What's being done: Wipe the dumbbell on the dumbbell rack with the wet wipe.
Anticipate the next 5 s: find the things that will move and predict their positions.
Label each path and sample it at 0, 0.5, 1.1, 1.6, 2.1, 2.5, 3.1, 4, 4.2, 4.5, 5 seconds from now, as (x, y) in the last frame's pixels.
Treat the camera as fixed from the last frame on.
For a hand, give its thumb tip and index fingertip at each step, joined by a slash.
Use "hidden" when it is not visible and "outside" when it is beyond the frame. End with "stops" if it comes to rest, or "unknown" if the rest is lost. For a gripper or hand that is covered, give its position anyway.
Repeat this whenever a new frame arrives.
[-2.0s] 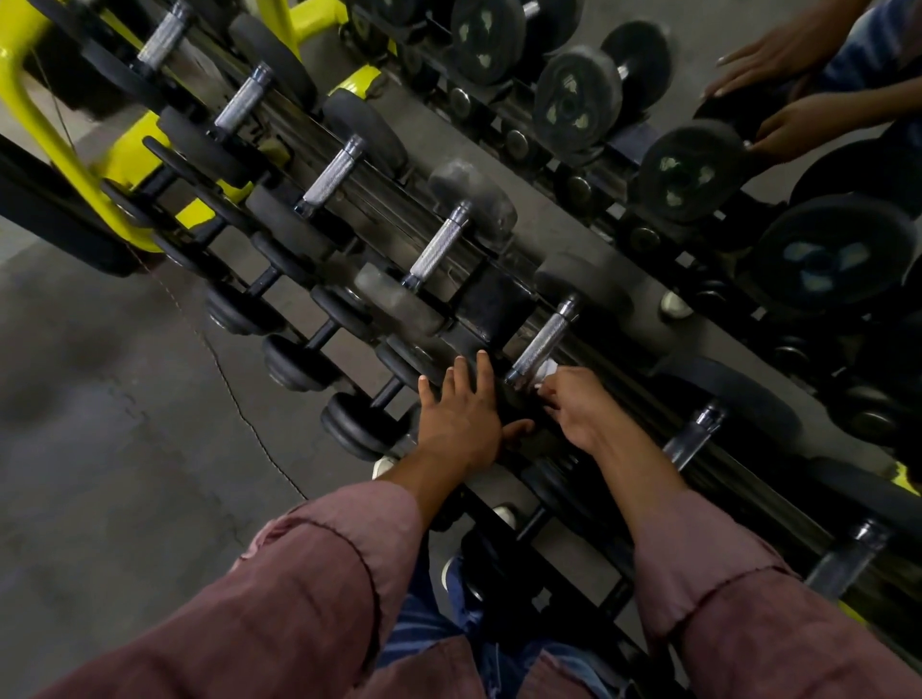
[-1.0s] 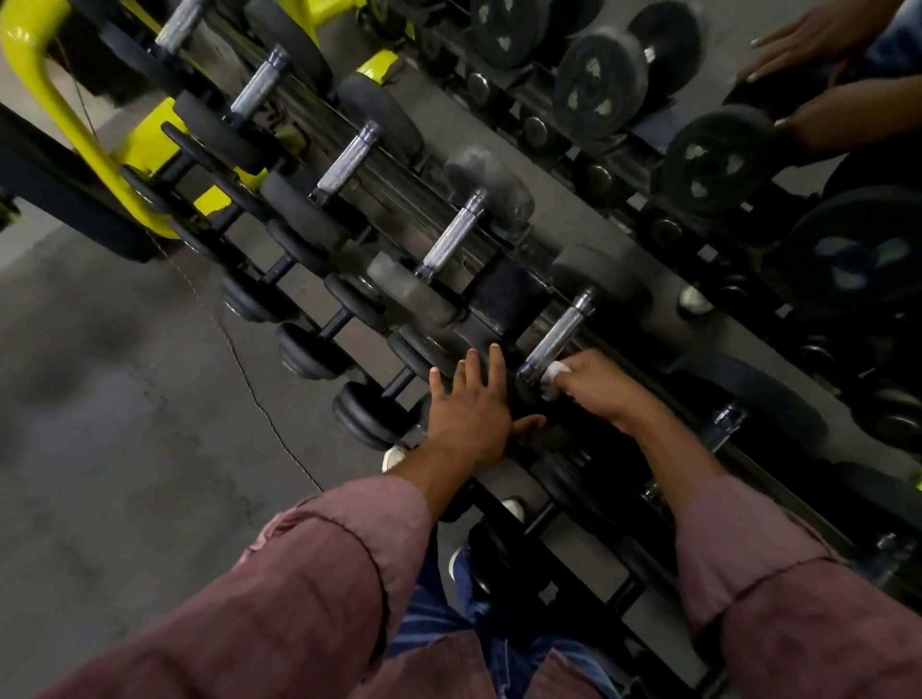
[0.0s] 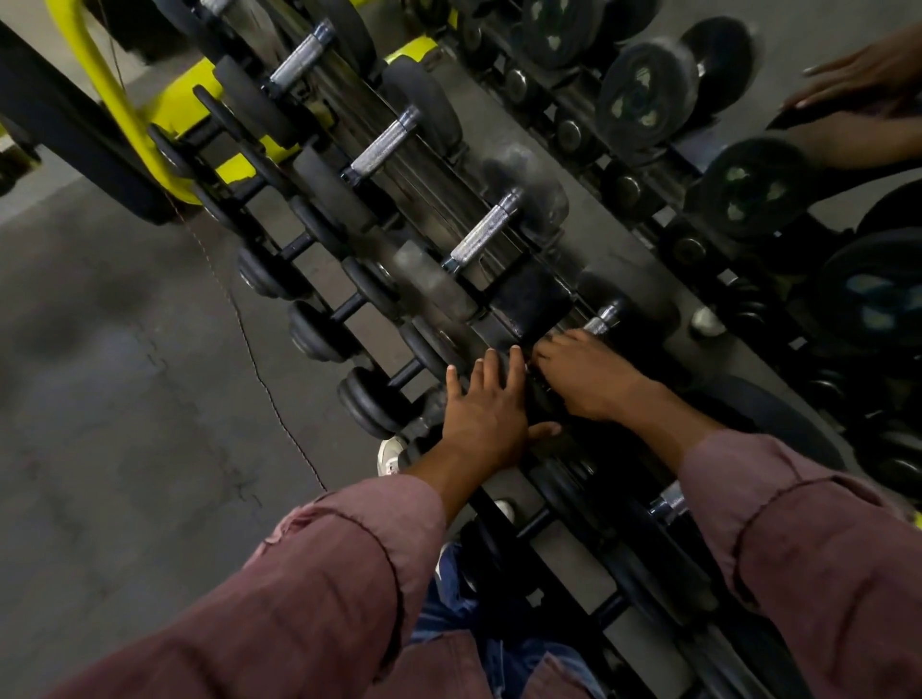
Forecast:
white wet wipe: (580, 339) (583, 318) (617, 338) (588, 316) (618, 330) (583, 331) (557, 371) (460, 267) (455, 253) (448, 238) (437, 246)
left hand: (558, 418)/(514, 342) (558, 420)/(513, 342) (558, 419)/(514, 341) (556, 421)/(514, 341) (557, 420)/(515, 342) (557, 419)/(513, 341) (552, 420)/(513, 340) (445, 280)/(403, 231) (457, 289)/(408, 230) stops
right hand: (557, 390)/(537, 366) (595, 343)/(596, 312) (587, 362)/(590, 332) (585, 342)/(585, 326) (620, 340)/(615, 332) (590, 359)/(580, 328) (569, 376)/(565, 376) (462, 264)/(461, 270) (460, 250)/(460, 260) (449, 236)/(451, 228) (449, 258)/(443, 257)

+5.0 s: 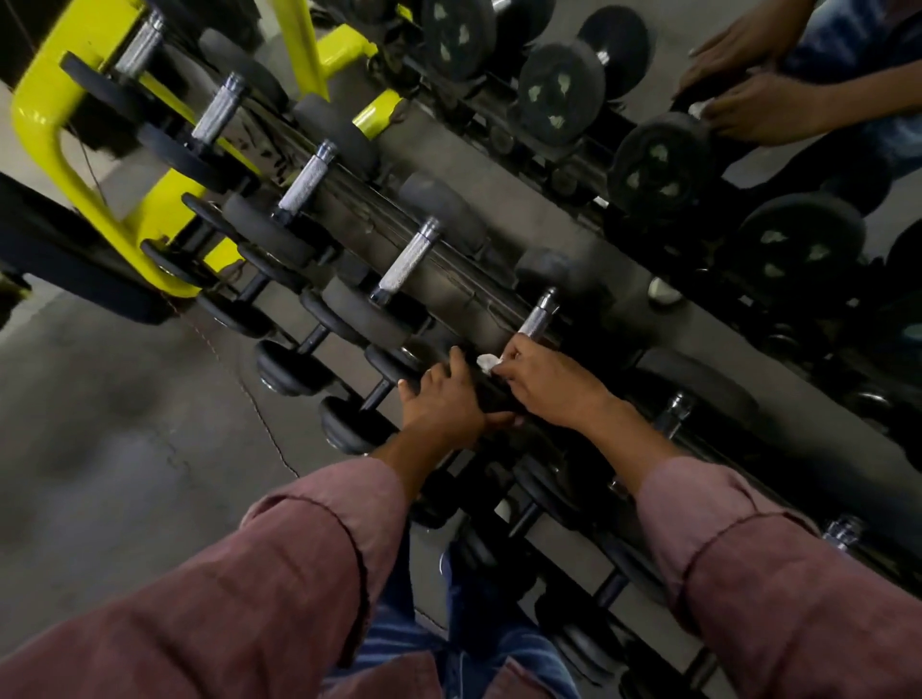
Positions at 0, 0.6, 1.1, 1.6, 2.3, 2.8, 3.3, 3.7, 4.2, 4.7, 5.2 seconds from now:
white wet wipe: (490, 363) (489, 366) (489, 365) (528, 309) (542, 305) (558, 318) (557, 323) (525, 368) (511, 363) (495, 358) (475, 355)
right hand: (506, 376)/(496, 372) (504, 372)/(492, 359) (508, 379)/(486, 367) (535, 319)/(534, 304) (537, 333)/(552, 297) (537, 347)/(532, 326) (537, 353)/(539, 321) (517, 389)/(499, 381) (519, 380)/(506, 375) (501, 371)/(513, 373) (493, 361)/(493, 368)

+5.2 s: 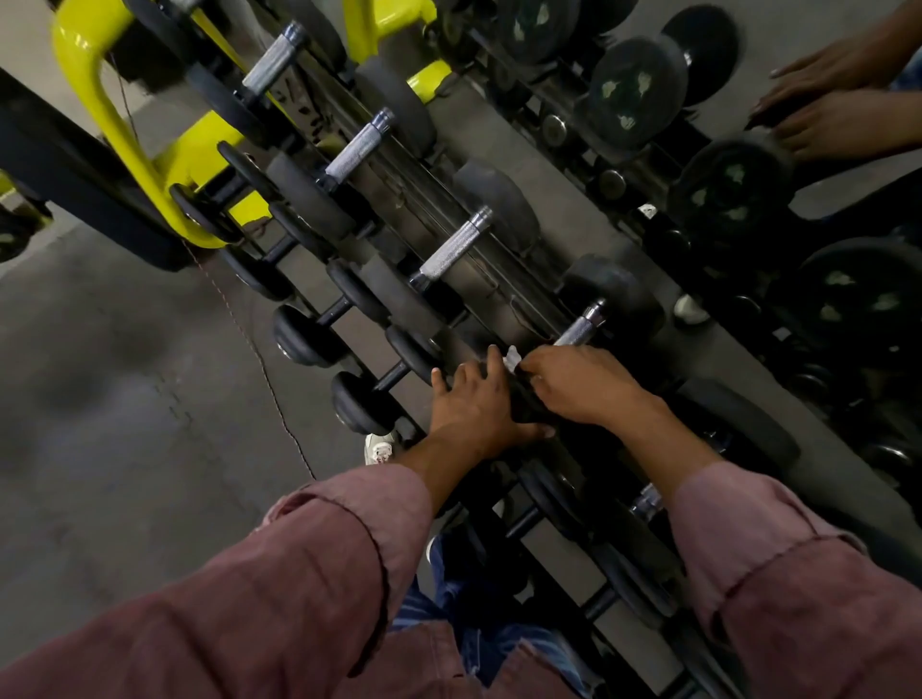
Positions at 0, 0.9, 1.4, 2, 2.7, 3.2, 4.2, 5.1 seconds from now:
white wet wipe: (513, 359) (562, 310) (595, 328) (577, 326) (557, 388) (496, 342) (400, 256) (409, 251)
left hand: (551, 429)/(491, 343) (554, 430)/(490, 342) (554, 429)/(491, 341) (553, 430)/(490, 342) (552, 431)/(490, 343) (474, 371)/(433, 292) (417, 316)/(377, 244) (419, 319)/(375, 240)
right hand: (532, 368)/(528, 375) (586, 339)/(586, 331) (594, 349)/(602, 321) (577, 363)/(583, 337) (551, 401)/(550, 406) (498, 344)/(509, 371) (408, 273)/(400, 266) (424, 267)/(421, 262)

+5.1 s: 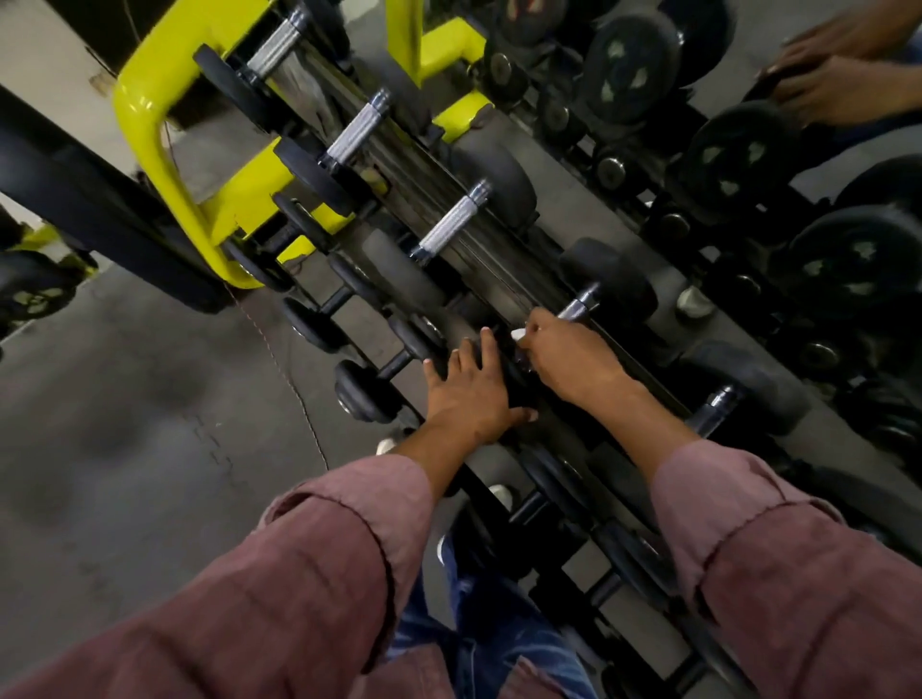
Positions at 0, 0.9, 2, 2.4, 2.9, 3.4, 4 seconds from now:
white wet wipe: (520, 336) (513, 337) (537, 330) (586, 326) (552, 353) (542, 316) (586, 310)
right hand: (539, 355)/(532, 346) (531, 357)/(514, 348) (547, 364)/(555, 341) (578, 339)/(594, 327) (552, 354)/(554, 364) (557, 355)/(547, 321) (589, 353)/(589, 310)

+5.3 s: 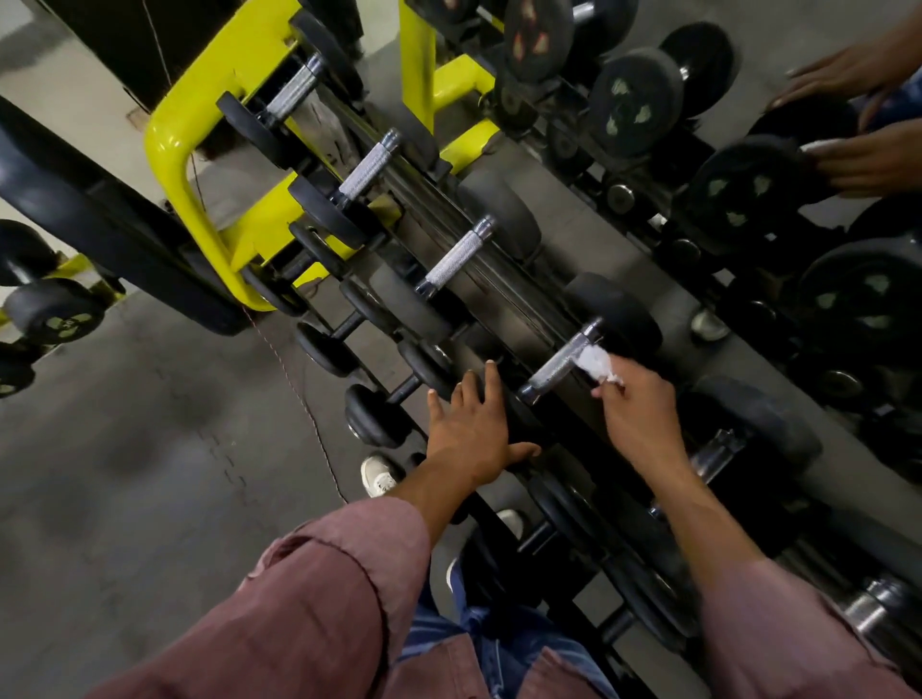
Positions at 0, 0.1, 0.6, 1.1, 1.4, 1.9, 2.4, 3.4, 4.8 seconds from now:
white wet wipe: (596, 363) (589, 331) (587, 320) (543, 367) (559, 352) (539, 373) (539, 393) (538, 404) (433, 258)
left hand: (539, 444)/(489, 357) (539, 445)/(487, 357) (539, 443)/(485, 357) (538, 444)/(486, 358) (538, 444)/(486, 358) (536, 444)/(486, 358) (537, 444)/(485, 358) (518, 441)/(485, 361) (427, 319)/(372, 258)
right hand: (606, 388)/(589, 357) (608, 373)/(590, 329) (583, 357)/(567, 320) (543, 379)/(542, 370) (575, 381)/(557, 355) (562, 416)/(523, 369) (548, 409)/(534, 397) (538, 415)/(528, 411) (447, 253)/(441, 253)

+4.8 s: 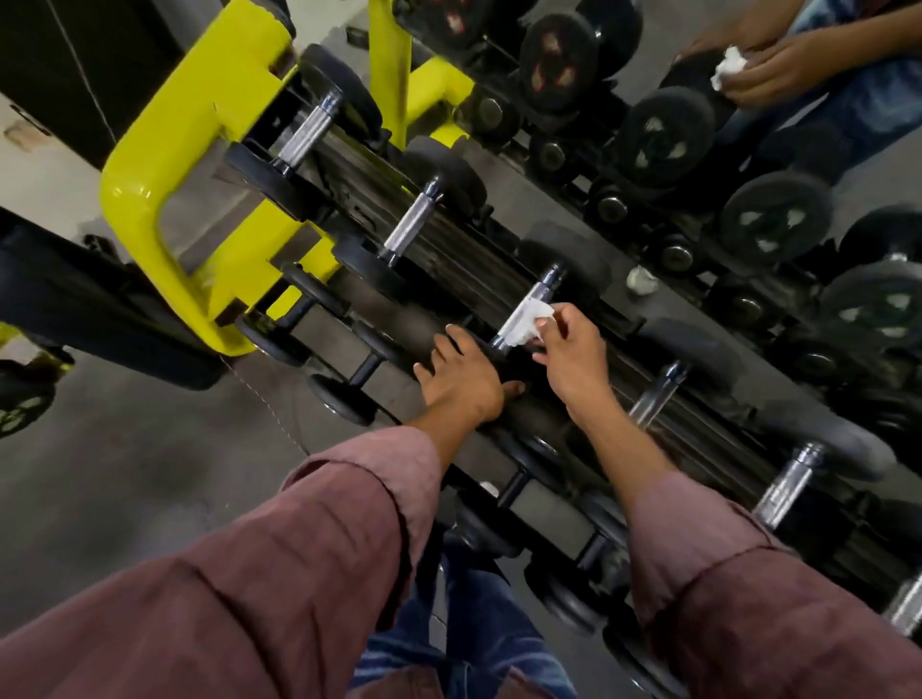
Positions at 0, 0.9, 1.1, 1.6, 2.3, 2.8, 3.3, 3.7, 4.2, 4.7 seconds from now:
white wet wipe: (527, 323) (514, 310) (508, 311) (536, 276) (551, 308) (518, 319) (487, 331) (497, 339) (510, 349) hidden
right hand: (544, 317)/(534, 317) (514, 306)/(513, 308) (514, 317)/(506, 313) (548, 303)/(540, 276) (544, 311)/(545, 312) (513, 359)/(504, 357) (500, 338)/(490, 335) (489, 325)/(490, 319) (517, 358)/(506, 351) (517, 349)/(517, 341)

